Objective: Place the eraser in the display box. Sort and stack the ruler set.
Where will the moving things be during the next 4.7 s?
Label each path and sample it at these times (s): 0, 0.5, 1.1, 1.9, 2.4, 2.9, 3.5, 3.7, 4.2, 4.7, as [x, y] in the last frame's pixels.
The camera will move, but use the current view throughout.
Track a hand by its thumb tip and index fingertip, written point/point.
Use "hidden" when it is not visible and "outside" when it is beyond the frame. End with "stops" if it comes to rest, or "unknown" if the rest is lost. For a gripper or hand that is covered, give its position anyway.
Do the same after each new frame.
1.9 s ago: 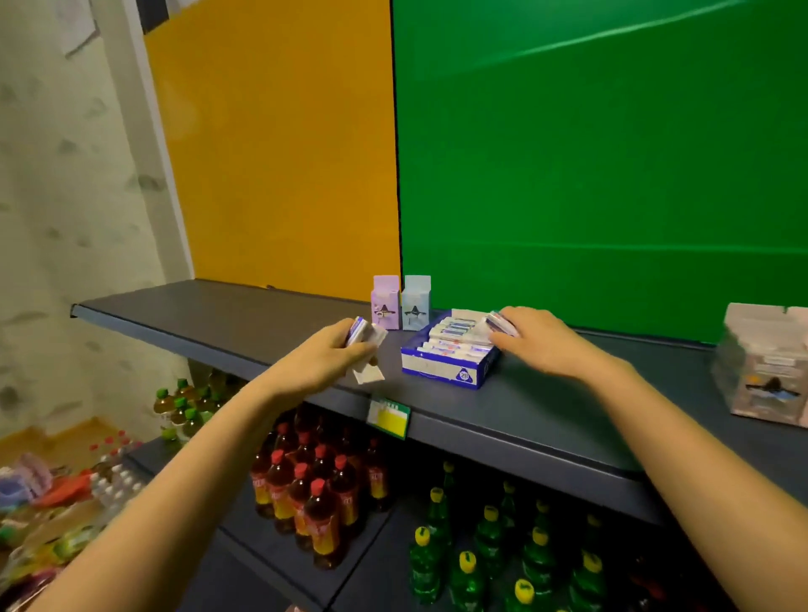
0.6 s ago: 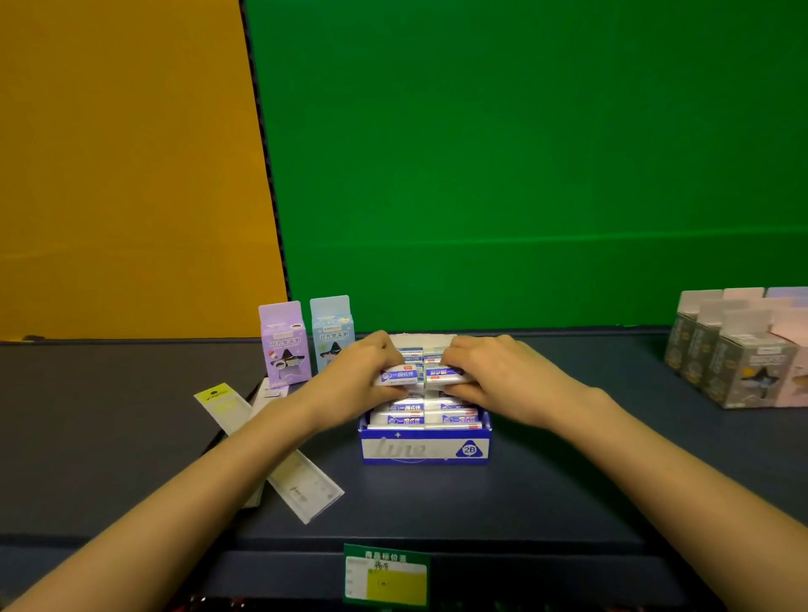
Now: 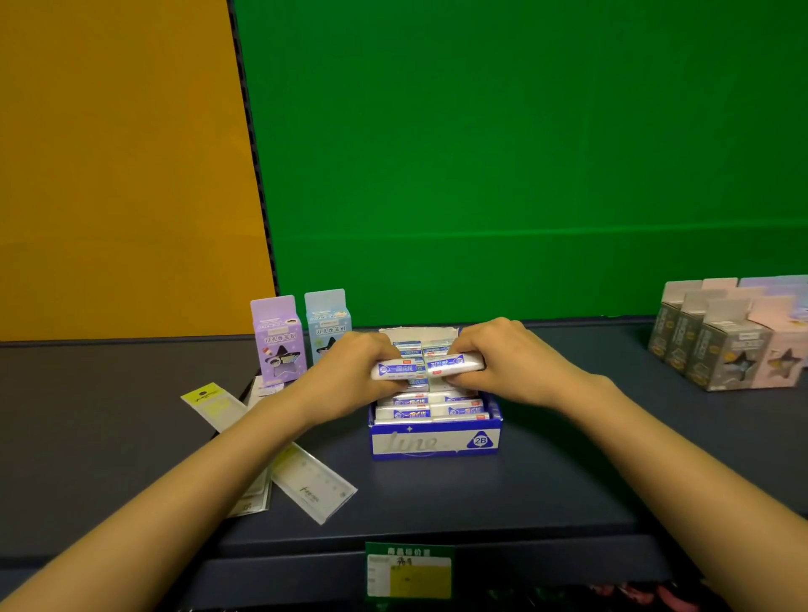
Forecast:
white erasers in blue-printed sleeves: [400, 368] [385, 355] [401, 388] [410, 395] [406, 395] [402, 394] hidden hidden hidden hidden
white erasers in blue-printed sleeves: [453, 365] [451, 357] [455, 384] [449, 391] [452, 391] [455, 391] [455, 391] hidden hidden hidden
short ruler in white packet: [256, 477] [256, 477] [256, 477] [256, 477] [256, 477] [251, 444] [274, 423] [294, 388] [349, 359] [441, 360]
long ruler in yellow-labelled packet: [280, 459] [280, 459] [280, 459] [280, 459] [280, 459] [280, 459] [280, 459] [290, 453] [233, 456] [243, 384]
left hand: [414, 376]/[405, 370] [400, 361]/[392, 360] [414, 389]/[415, 367] [407, 394]/[411, 391] [247, 378]/[236, 400] [212, 451]/[211, 451] [231, 431]/[217, 431] [288, 422]/[226, 430] [254, 442]/[228, 428] [246, 359]/[262, 365]
right hand: [441, 372]/[451, 369] [445, 361]/[452, 359] [451, 391]/[442, 371] [455, 392]/[447, 387] [361, 366]/[353, 377] [205, 458]/[278, 406] [264, 436]/[296, 417] [288, 389]/[312, 386] [345, 356]/[357, 359] [439, 353]/[441, 365]

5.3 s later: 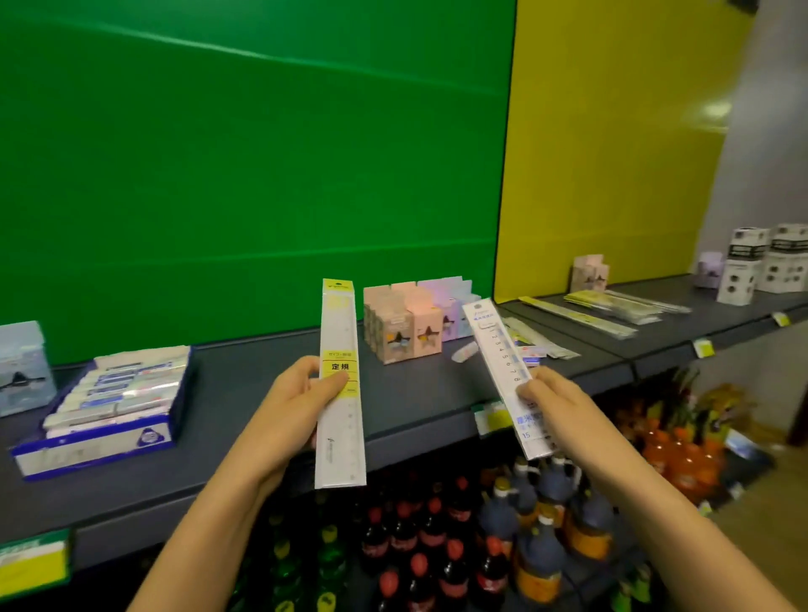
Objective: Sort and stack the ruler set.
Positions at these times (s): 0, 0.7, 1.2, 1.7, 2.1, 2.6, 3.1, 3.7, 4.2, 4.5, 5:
short ruler in white packet: [508, 377] [693, 336] [699, 293] [661, 287] [648, 297] [637, 302] [643, 290] [650, 300] stops
long ruler in yellow-labelled packet: [340, 381] [610, 334] [615, 301] [603, 304] [606, 307] [603, 310] [613, 308] [605, 301] stops
short ruler in white packet: [537, 338] [537, 338] [537, 338] [537, 338] [537, 338] [537, 338] [537, 338] [537, 338] [533, 331] [565, 299] [609, 286]
left hand: [347, 370]/[354, 377] [603, 321]/[601, 344] [603, 295]/[605, 307] [582, 298]/[585, 314] [583, 303]/[587, 318] [606, 305]/[568, 310] [605, 301]/[575, 305] [539, 319]/[531, 324] [532, 317]/[519, 321] [547, 320]/[515, 327] [544, 327]/[512, 327]
right hand: [517, 385]/[522, 400] [704, 336]/[695, 353] [709, 295]/[699, 302] [674, 283]/[672, 296] [660, 293]/[670, 301] [649, 300]/[651, 299] [657, 283]/[651, 272] [564, 311]/[562, 324] [525, 325]/[521, 322] [550, 290]/[540, 300] [584, 279]/[570, 285]

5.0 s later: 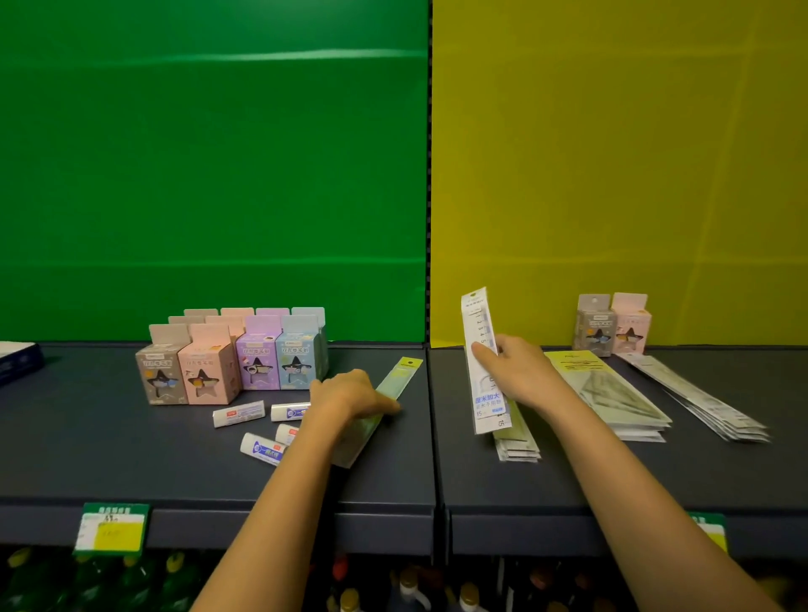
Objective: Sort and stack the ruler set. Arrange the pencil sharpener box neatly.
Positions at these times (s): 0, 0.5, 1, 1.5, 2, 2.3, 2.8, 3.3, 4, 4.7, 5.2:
short ruler in white packet: [485, 361] [592, 351] [736, 364] [751, 386] [754, 393] [705, 375] [713, 388] [692, 398] [716, 398] stops
long ruler in yellow-labelled packet: [377, 410] [440, 355] [487, 385] [495, 396] stops
stack of white-packet rulers: [693, 400] [693, 400] [693, 400] [693, 400] [693, 400] [713, 402] [705, 403] [685, 408] [711, 408] stops
left hand: [395, 402]/[362, 389] [462, 339]/[452, 355] [495, 366]/[480, 389] [505, 365]/[479, 395] [697, 362]/[710, 365] [728, 396]/[687, 374] [715, 398]/[676, 369] [675, 364]/[642, 354] [690, 372]/[675, 373] [802, 360]/outside outside
right hand: [471, 339]/[470, 344] [566, 330]/[567, 346] [681, 342]/[681, 356] [700, 363]/[687, 366] [724, 373]/[702, 371] [741, 398]/[708, 384] [724, 384]/[687, 375] [699, 360]/[666, 356] [759, 355]/[713, 365] outside outside

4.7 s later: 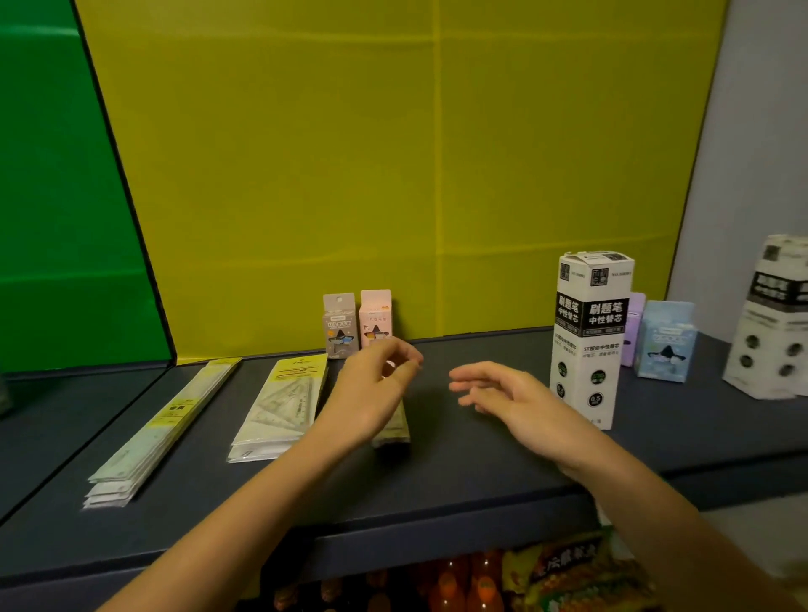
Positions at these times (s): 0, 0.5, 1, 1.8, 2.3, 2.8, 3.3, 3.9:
purple pencil sharpener box: [633, 329] [633, 329] [657, 325] [645, 332] [755, 324] [368, 464] hidden outside
blue pencil sharpener box: [665, 343] [665, 343] [668, 340] outside outside [639, 431] outside outside
left hand: [417, 357]/[428, 365] [683, 405]/[695, 423] [674, 363]/[646, 340] [675, 342]/[644, 324] [807, 326]/[739, 298] [389, 444]/[391, 423] unknown
right hand: [468, 389]/[444, 373] [699, 357]/[687, 327] [666, 350]/[677, 289] outside outside [667, 440]/[637, 331] outside outside

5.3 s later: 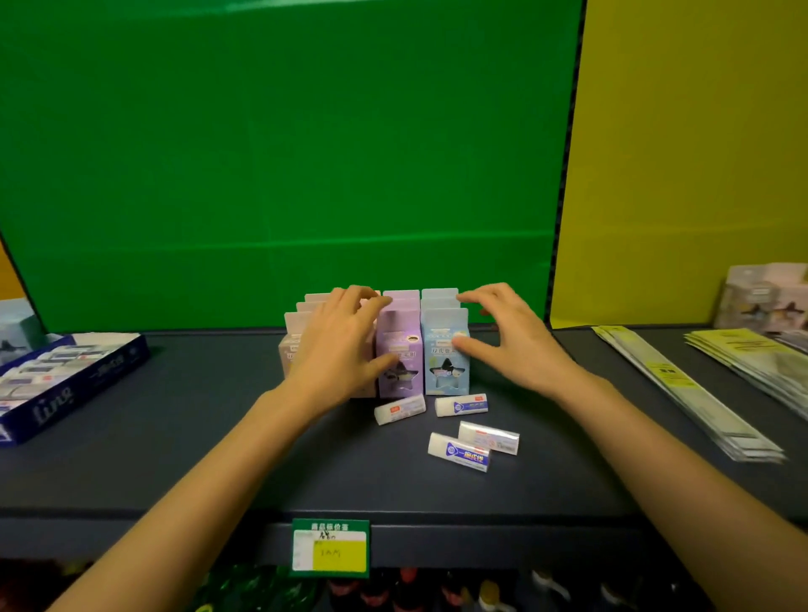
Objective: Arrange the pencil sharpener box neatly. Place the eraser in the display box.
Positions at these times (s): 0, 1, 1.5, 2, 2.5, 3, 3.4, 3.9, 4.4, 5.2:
white erasers in blue-printed sleeves: [458, 452] [454, 440] [451, 435] [322, 418] outside outside outside outside outside outside
white erasers in blue-printed sleeves: [462, 405] [502, 420] [497, 416] [443, 387] [185, 408] [15, 388] [20, 356] [23, 379] [24, 389] [8, 403]
left hand: [398, 350]/[388, 298] [470, 454]/[460, 419] [467, 444]/[458, 412] [350, 422]/[338, 399] outside outside outside outside outside outside
right hand: [454, 337]/[455, 296] [503, 437]/[485, 411] [503, 438]/[497, 415] [435, 405]/[442, 396] [154, 427]/[182, 434] outside outside/[1, 367] outside outside/[6, 380] outside

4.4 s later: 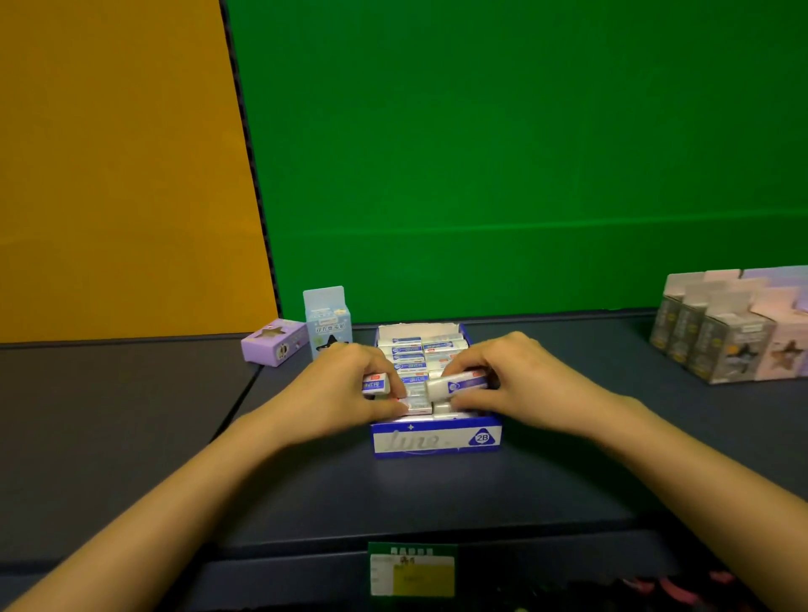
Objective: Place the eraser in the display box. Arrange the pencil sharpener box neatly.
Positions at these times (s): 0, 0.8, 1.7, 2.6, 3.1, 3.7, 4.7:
purple pencil sharpener box: [274, 342] [274, 342] [274, 342] [274, 342] [282, 338] [278, 292] outside
blue pencil sharpener box: [328, 321] [328, 321] [328, 321] [328, 321] [330, 331] [387, 288] outside
white erasers in blue-printed sleeves: [383, 389] [407, 404] [420, 412] [405, 412] [405, 412] [405, 412] hidden
white erasers in blue-printed sleeves: [458, 386] [461, 403] [456, 411] [465, 408] [465, 408] [465, 408] hidden
left hand: [412, 404]/[410, 394] [423, 404]/[423, 387] [423, 410]/[424, 401] [363, 373]/[376, 379] [284, 339]/[251, 318] [300, 300]/[274, 280] outside
right hand: [445, 396]/[437, 377] [465, 409]/[443, 392] [465, 414]/[455, 402] [418, 373]/[416, 360] [333, 342]/[335, 292] [386, 297]/[385, 264] outside

